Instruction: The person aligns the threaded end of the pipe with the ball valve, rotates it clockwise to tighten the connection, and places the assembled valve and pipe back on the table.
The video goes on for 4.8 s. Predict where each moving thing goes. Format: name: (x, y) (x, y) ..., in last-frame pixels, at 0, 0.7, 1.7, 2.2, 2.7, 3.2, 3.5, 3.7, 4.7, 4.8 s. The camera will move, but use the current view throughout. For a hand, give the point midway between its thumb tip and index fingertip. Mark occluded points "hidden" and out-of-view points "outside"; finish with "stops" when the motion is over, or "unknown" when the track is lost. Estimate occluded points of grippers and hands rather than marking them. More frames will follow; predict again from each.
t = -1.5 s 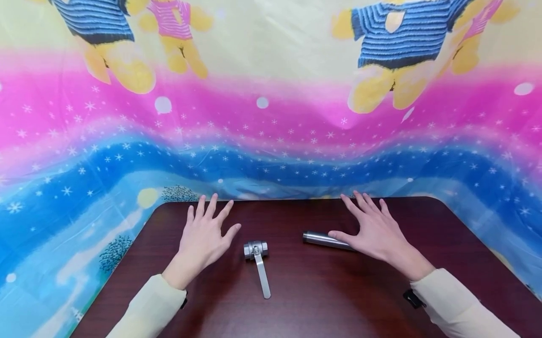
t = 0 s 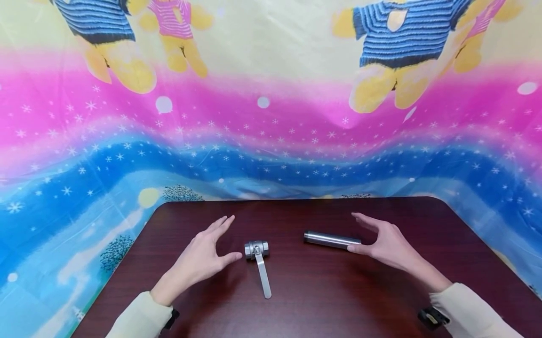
left hand: (240, 236) (254, 249) (255, 252) (255, 253) (257, 252) stops
right hand: (353, 230) (354, 238) (354, 245) (356, 246) (353, 245) (350, 243) (348, 247) (347, 247) (347, 243) (348, 241)

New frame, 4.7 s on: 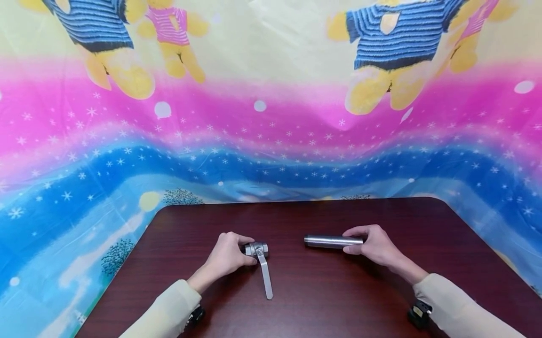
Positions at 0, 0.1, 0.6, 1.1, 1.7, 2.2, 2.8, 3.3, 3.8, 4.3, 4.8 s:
steel ball valve with lever handle: (258, 252) (258, 251) (253, 246) (254, 241) (256, 240) (258, 239) (261, 238) stops
threaded steel pipe: (334, 242) (333, 241) (334, 240) (332, 235) (328, 234) (322, 235) (316, 236) stops
left hand: (258, 252) (257, 252) (253, 247) (254, 241) (256, 240) (259, 239) (262, 239) stops
right hand: (346, 244) (347, 242) (348, 240) (347, 235) (345, 234) (340, 235) (335, 236) stops

